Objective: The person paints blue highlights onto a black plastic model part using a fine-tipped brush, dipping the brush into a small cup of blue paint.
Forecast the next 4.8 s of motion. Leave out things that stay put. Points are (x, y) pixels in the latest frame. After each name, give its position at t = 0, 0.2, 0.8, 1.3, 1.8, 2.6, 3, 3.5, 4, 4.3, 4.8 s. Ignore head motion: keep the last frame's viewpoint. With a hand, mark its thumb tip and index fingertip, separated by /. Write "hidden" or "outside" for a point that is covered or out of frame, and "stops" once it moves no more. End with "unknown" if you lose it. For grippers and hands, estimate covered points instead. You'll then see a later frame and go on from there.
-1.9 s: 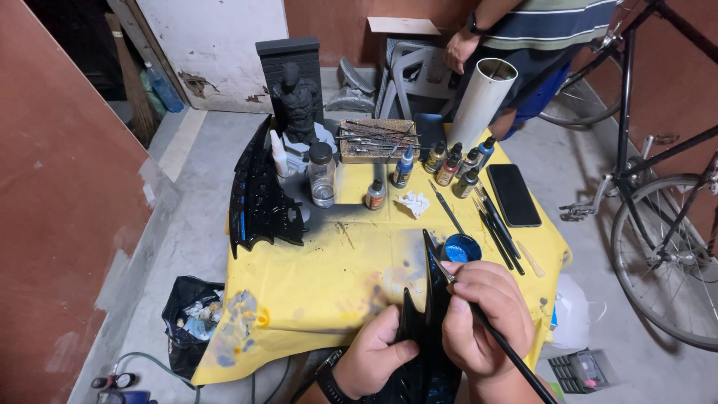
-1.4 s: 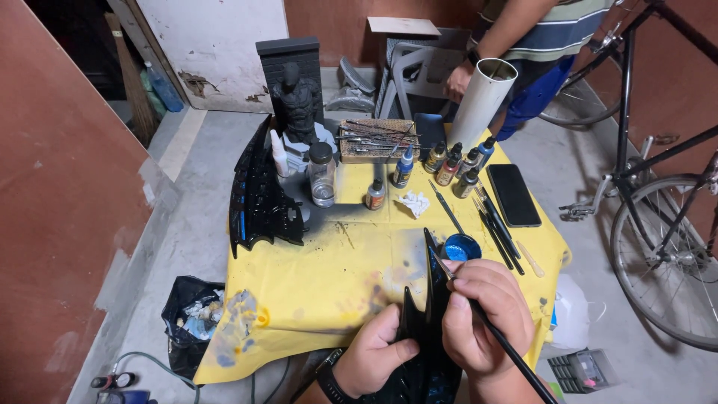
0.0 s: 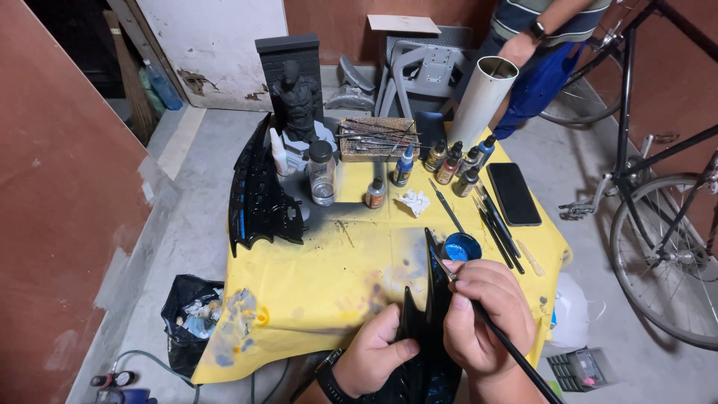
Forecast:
black wing-shaped model part with blue highlights: (429, 353) (428, 353) (429, 353) (430, 353) (408, 334) (404, 327) (418, 337) (400, 326) (397, 321) (382, 318) (364, 302)
fine-tipped paintbrush with long black handle: (503, 337) (507, 339) (505, 337) (511, 340) (553, 309) (546, 314) (539, 342) (555, 328) (554, 342) (549, 341) (555, 388)
left hand: (420, 342)/(428, 317) (418, 343)/(426, 320) (420, 342)/(427, 319) (418, 340)/(427, 319) (392, 308)/(401, 279) (388, 299)/(394, 279) (405, 316)/(411, 295) (386, 297)/(390, 282) (377, 292)/(381, 266) (353, 279)/(357, 258) (336, 266)/(338, 248)
right hand: (461, 291)/(461, 287) (464, 298)/(465, 291) (463, 293)/(464, 286) (470, 298)/(469, 296) (509, 285)/(509, 283) (503, 294)/(502, 290) (494, 308)/(489, 302) (516, 302)/(516, 300) (517, 318)/(514, 314) (517, 321)/(519, 318) (524, 362)/(520, 359)

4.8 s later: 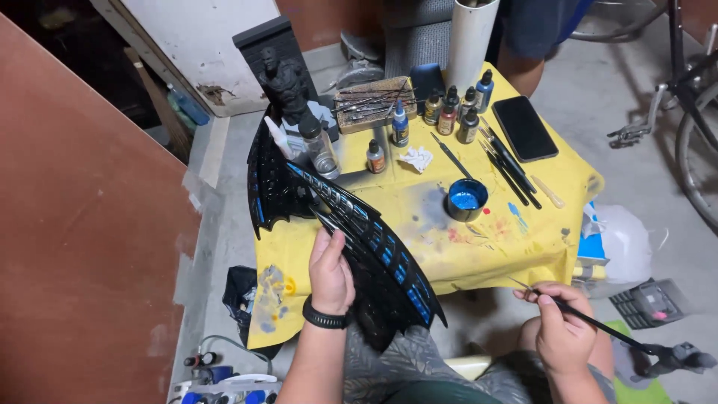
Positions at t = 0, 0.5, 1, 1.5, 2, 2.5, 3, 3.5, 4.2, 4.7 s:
black wing-shaped model part with blue highlights: (372, 260) (370, 253) (366, 248) (361, 236) (358, 237) (358, 235) stops
fine-tipped paintbrush with long black handle: (581, 316) (587, 349) (588, 340) (552, 335) (549, 349) (532, 339) (470, 279) (466, 286) stops
left hand: (339, 231)/(340, 215) (334, 222)/(332, 205) (337, 220)/(335, 207) (335, 220)/(334, 220) (333, 221)/(331, 214) (334, 222)/(332, 212) (332, 213)/(333, 217) stops
right hand: (546, 296)/(542, 294) (557, 337)/(554, 338) (558, 328)/(559, 335) (524, 326)/(517, 322) (524, 340)/(518, 336) (506, 328)/(501, 326) (446, 267)/(449, 263) (445, 273)/(446, 272) stops

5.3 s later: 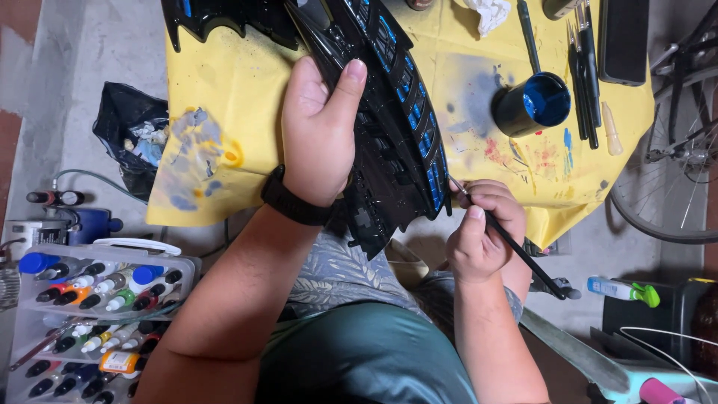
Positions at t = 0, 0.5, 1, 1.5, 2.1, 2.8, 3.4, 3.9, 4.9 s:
fine-tipped paintbrush with long black handle: (504, 233) (504, 233) (505, 235) (506, 236) (509, 238) (499, 213) stops
right hand: (477, 206)/(476, 203) (477, 207)/(477, 205) (478, 208)/(477, 206) (479, 208)/(476, 207) (482, 212)/(479, 211) (478, 192)/(478, 184) (474, 189)/(475, 181) stops

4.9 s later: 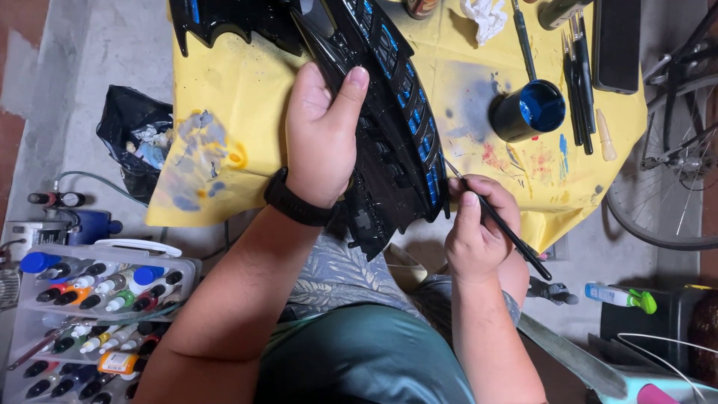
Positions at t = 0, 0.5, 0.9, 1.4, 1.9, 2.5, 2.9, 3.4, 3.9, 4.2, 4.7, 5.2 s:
fine-tipped paintbrush with long black handle: (495, 215) (497, 217) (497, 218) (497, 219) (497, 220) (498, 222) (498, 223) (498, 224) (499, 226) (500, 226) (500, 228) (520, 239)
left hand: (358, 72)/(355, 66) (358, 72)/(355, 68) (358, 72)/(354, 67) (357, 71)/(354, 67) (358, 71)/(355, 70) (358, 71)/(355, 70) (357, 71)/(354, 66) (358, 70)/(355, 70) (358, 71)/(355, 69) (358, 70)/(355, 68) (357, 70)/(354, 67) (366, 55)/(351, 75)
right hand: (471, 192)/(473, 185) (473, 194)/(472, 188) (473, 194)/(472, 188) (474, 195)/(473, 190) (474, 196)/(471, 190) (475, 197)/(472, 192) (475, 197)/(472, 194) (474, 199)/(472, 195) (476, 201)/(473, 197) (476, 202)/(473, 199) (475, 203)/(473, 200) (494, 213)/(492, 207)

